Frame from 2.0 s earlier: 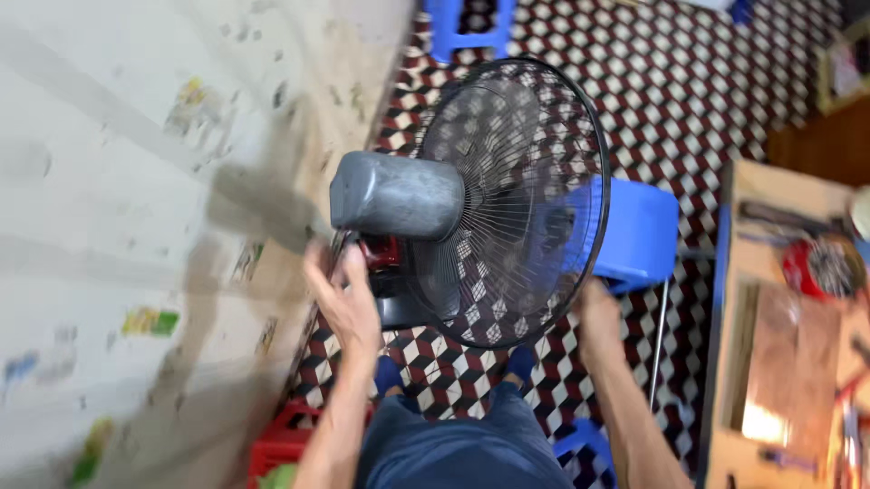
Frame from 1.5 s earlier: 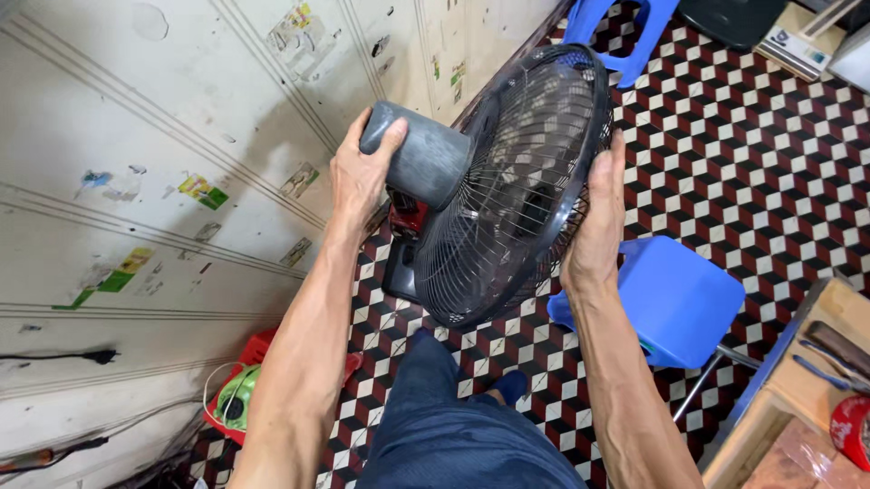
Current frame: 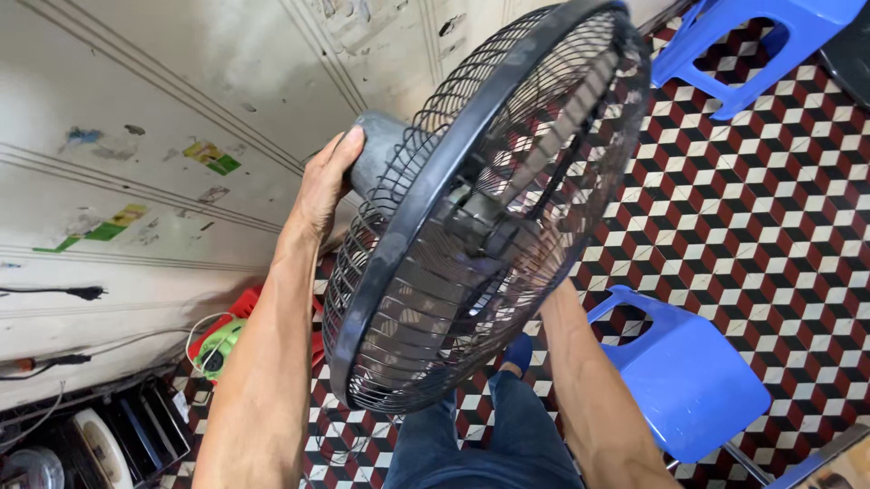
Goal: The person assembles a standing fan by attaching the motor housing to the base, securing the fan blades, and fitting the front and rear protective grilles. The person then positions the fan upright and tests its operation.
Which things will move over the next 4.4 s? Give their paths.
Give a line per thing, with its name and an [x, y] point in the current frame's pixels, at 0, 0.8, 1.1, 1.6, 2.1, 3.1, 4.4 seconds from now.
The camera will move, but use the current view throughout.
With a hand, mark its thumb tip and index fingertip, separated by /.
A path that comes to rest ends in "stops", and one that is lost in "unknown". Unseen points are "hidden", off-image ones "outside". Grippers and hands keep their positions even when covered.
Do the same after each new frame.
standing fan body with grey motor: [381, 156] [383, 159] [376, 165] [381, 147] [394, 157] [398, 165] [415, 171]
black front grille with centre badge: [517, 238] [518, 236] [498, 221] [493, 223] [473, 216] [493, 231] [508, 251]
translucent grey fan blade: [476, 217] [480, 223] [474, 235] [464, 210] [451, 219] [470, 245] [482, 273]
black wire rear grille: [428, 190] [431, 190] [432, 198] [437, 181] [423, 193] [440, 213] [450, 224]
black blade cap nut: [500, 238] [498, 237] [495, 238] [489, 240] [476, 241] [493, 262] hidden
left hand: [355, 135]/[368, 130] [274, 230]/[289, 202] [368, 407]/[327, 373] [337, 394]/[329, 385] [301, 394]/[308, 382] [306, 404]/[313, 384] [317, 392]/[328, 336]
right hand: [541, 210]/[508, 210] [548, 206]/[519, 198] [556, 198]/[529, 187] [566, 175]/[542, 161] [566, 147]/[545, 142] [610, 126]/[596, 121] [673, 135]/[653, 132]

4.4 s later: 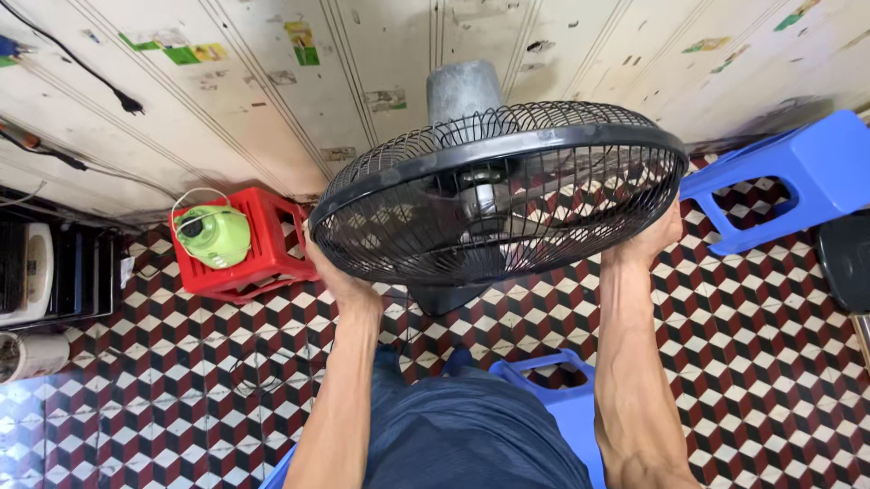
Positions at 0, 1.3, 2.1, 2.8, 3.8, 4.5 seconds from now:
standing fan body with grey motor: [465, 106] [490, 133] [473, 144] stops
black front grille with centre badge: [500, 224] [512, 255] [540, 265] [537, 259] [524, 278] [610, 296]
translucent grey fan blade: [481, 197] [495, 245] [525, 247] stops
black wire rear grille: [476, 147] [499, 186] [501, 201] stops
left hand: [302, 231]/[328, 205] [347, 245]/[363, 231] [441, 264]/[459, 277] [446, 271]/[466, 290] [426, 288]/[451, 295] [489, 339]/[505, 337]
right hand: [668, 178]/[654, 170] [740, 178]/[697, 200] [555, 240]/[652, 240] [501, 197]/[508, 173] [565, 224]/[611, 200] [702, 269]/[770, 225]

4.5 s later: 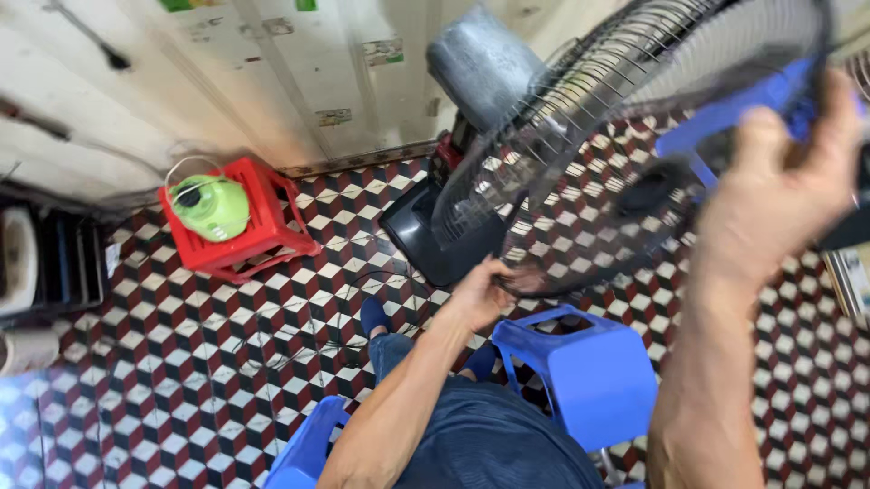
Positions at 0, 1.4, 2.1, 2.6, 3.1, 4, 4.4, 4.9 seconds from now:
black front grille with centre badge: [659, 170] [226, 431] outside outside outside hidden hidden hidden
translucent grey fan blade: [564, 156] hidden hidden hidden hidden [547, 121] [550, 111] [543, 119]
left hand: [510, 272]/[524, 270] [333, 450]/[328, 451] [381, 474]/[380, 481] [343, 445]/[339, 437] [342, 303]/[322, 283] [498, 272]/[484, 243] [526, 216]/[492, 192] [538, 215]/[510, 192]
right hand: [755, 121]/[819, 68] [303, 386]/[301, 349] [364, 365]/[368, 344] [327, 355]/[330, 345] [420, 280]/[416, 280] [566, 120]/[569, 108] [558, 131]/[569, 116] [554, 140]/[573, 117]

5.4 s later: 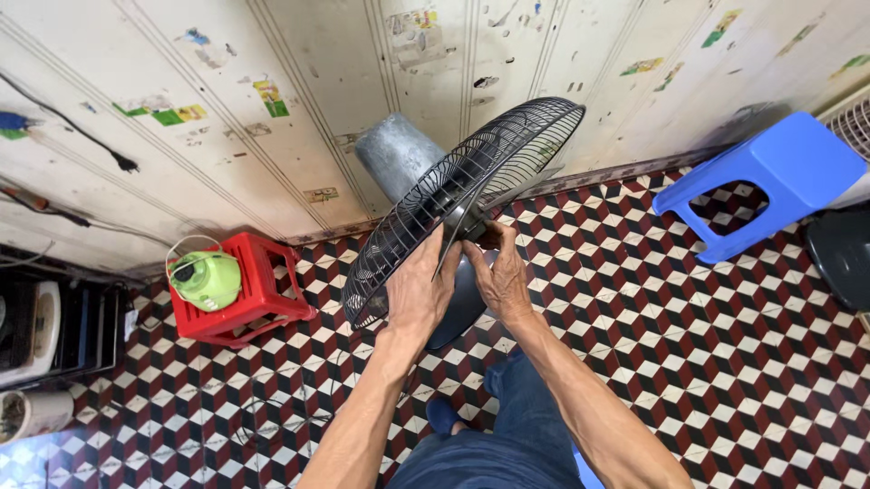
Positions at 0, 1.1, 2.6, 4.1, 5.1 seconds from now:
black blade cap nut: [484, 235] [477, 237] [477, 235] [474, 235] [507, 229]
left hand: [459, 247]/[445, 216] [453, 251]/[446, 232] [452, 255]/[441, 236] stops
right hand: [466, 243]/[488, 224] [508, 232]/[482, 241] [499, 223]/[465, 253] [495, 223]/[459, 255] [499, 230]/[500, 194]

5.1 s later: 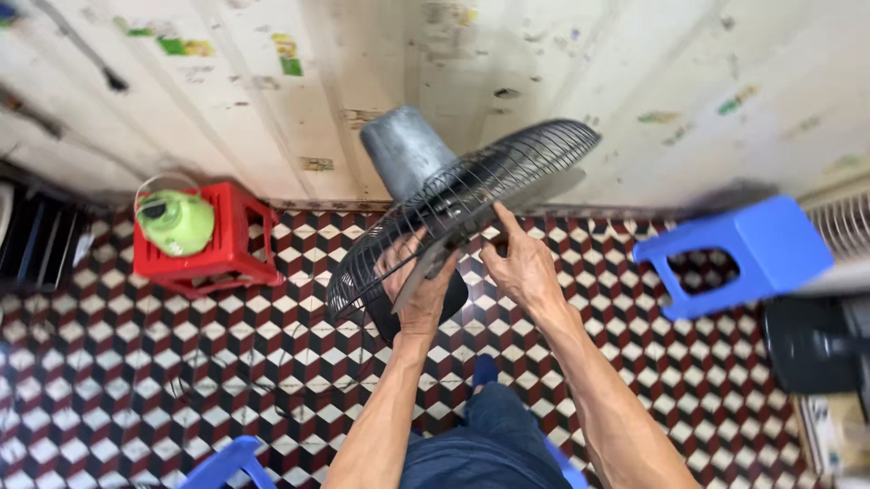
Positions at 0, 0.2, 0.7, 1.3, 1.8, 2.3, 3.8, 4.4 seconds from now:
translucent grey fan blade: [462, 224] [465, 220] [459, 228] [473, 254] [348, 477] outside outside outside
black blade cap nut: [495, 244] [489, 233] [488, 233] [497, 252] hidden hidden outside outside
left hand: [455, 250]/[427, 231] [458, 253]/[427, 233] [465, 250]/[435, 231] [476, 279]/[449, 262] [368, 477]/[342, 482] outside outside/[235, 487] [357, 328]/[322, 321]
right hand: [487, 244]/[496, 209] [483, 232]/[486, 212] [488, 235]/[483, 215] [504, 266]/[496, 247] [389, 480]/[358, 448] [287, 432]/[294, 425] [330, 427]/[322, 398] [486, 205]/[482, 209]

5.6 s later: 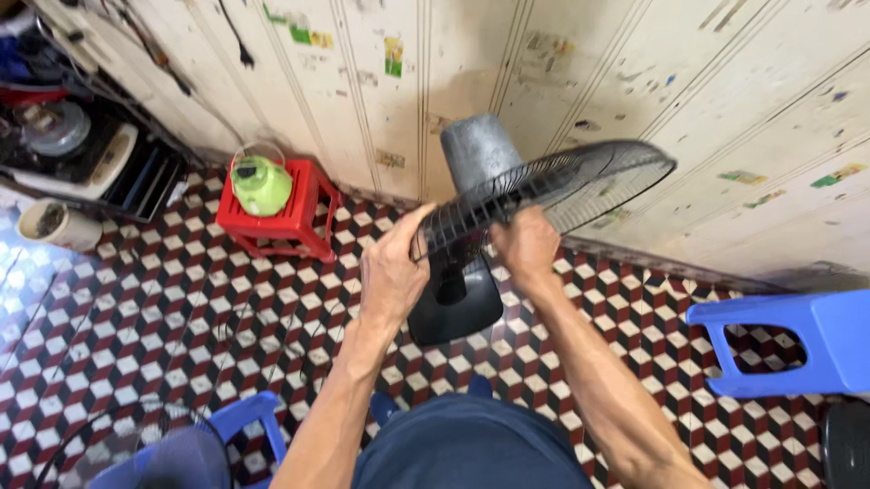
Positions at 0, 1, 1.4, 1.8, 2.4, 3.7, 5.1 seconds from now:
black wire rear grille: [530, 194] [521, 204] [522, 197] [525, 203] [526, 198] [526, 206] [484, 368]
grille locking ring nut: [508, 211] [502, 219] [498, 214] [504, 214] [503, 211] [498, 216] [481, 357]
left hand: [415, 237]/[429, 201] [414, 232]/[419, 207] [414, 229]/[417, 204] [414, 229]/[418, 206] [412, 222]/[417, 198] [406, 237]/[417, 196] [366, 388]/[378, 353]
right hand: [494, 217]/[520, 209] [510, 212]/[508, 211] [462, 255]/[466, 250] [526, 207]/[517, 215] [503, 212]/[513, 206] [508, 219]/[513, 213] [482, 360]/[477, 355]

